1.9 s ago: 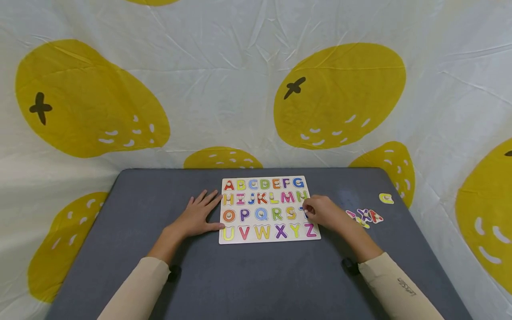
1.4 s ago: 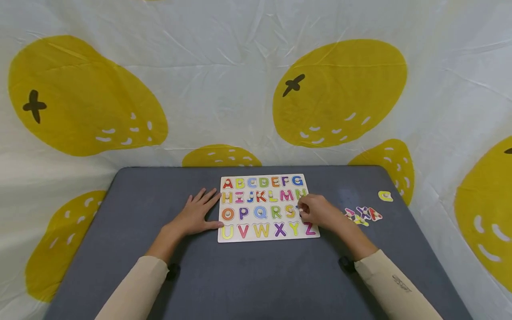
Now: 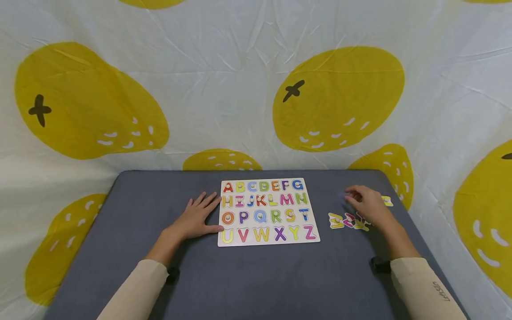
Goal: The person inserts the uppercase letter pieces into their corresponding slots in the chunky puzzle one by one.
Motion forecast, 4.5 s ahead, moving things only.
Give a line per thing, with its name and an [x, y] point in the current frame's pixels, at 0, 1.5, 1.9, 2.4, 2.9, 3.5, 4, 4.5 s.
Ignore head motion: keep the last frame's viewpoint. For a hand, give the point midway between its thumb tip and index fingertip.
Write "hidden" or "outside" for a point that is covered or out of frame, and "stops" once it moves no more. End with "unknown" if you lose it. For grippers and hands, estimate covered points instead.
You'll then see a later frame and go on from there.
yellow letter U piece: [387, 201] [342, 197] [304, 204] [250, 223] [226, 235] stops
right hand: [352, 196] [351, 200] [313, 206] [256, 224] [232, 236] [231, 236] [251, 220] [298, 209]

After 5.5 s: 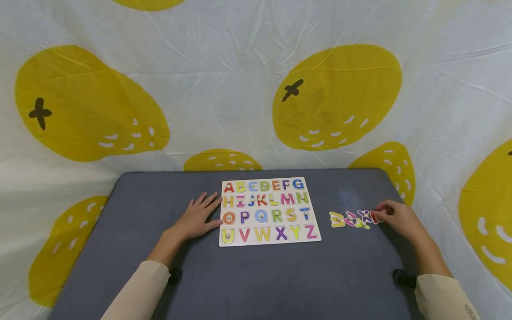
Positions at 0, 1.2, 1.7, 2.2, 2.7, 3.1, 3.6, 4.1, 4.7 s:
red letter V piece: [376, 217] [362, 205] [331, 203] [292, 211] [256, 229] [245, 234] stops
right hand: [380, 213] [369, 206] [337, 205] [296, 211] [259, 229] [248, 236] [247, 234] [262, 227] [316, 214]

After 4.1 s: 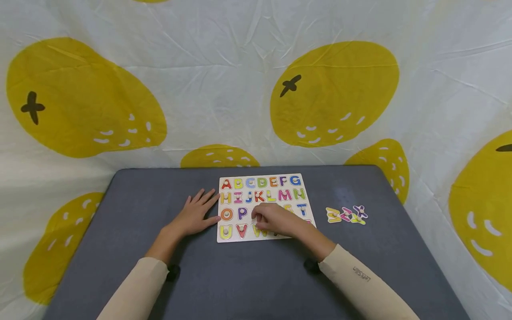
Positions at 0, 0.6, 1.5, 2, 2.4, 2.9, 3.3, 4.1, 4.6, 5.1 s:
yellow-orange letter W piece: [333, 215] [333, 215] [332, 215] [322, 213] [298, 217] [268, 228] [259, 229] stops
right hand: [260, 223] [313, 210] [340, 216] [329, 215] [306, 219] [276, 229] [266, 232] [274, 228] [324, 207] [361, 209]

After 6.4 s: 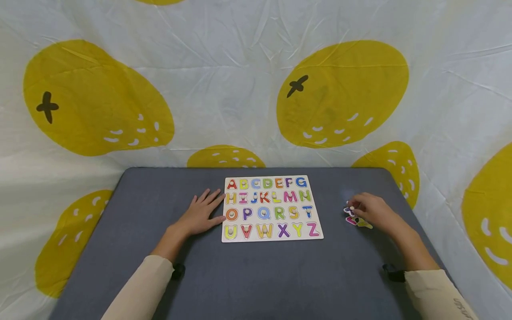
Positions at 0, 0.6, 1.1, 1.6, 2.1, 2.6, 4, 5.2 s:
purple letter X piece: [350, 212] [311, 220] [288, 226] [283, 229] stops
yellow-green letter Y piece: [363, 223] [363, 223] [363, 223] [363, 223] [363, 223] [363, 223] [363, 221] [320, 218]
right hand: [356, 211] [318, 219] [296, 229] [287, 232] [285, 232] [297, 226] [370, 223] [330, 223]

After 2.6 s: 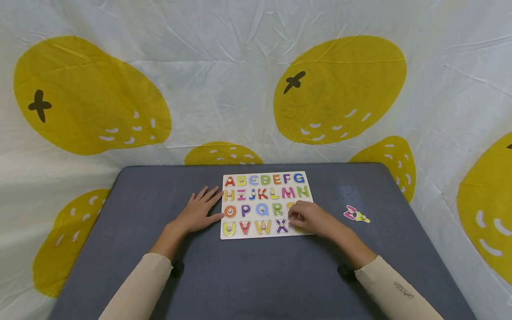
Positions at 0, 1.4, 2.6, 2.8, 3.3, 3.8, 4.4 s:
yellow-green letter Y piece: [362, 217] [361, 217] [319, 214] [308, 218] [297, 224] stops
right hand: [295, 222] [367, 219] [328, 219] [315, 222] [301, 227] [300, 227] [304, 224]

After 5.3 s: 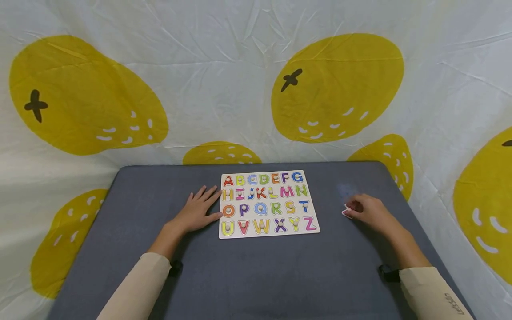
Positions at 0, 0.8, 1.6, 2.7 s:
pink letter Z piece: [348, 211] [336, 213] [310, 223] [310, 223]
right hand: [352, 212] [343, 215] [316, 225] [315, 226]

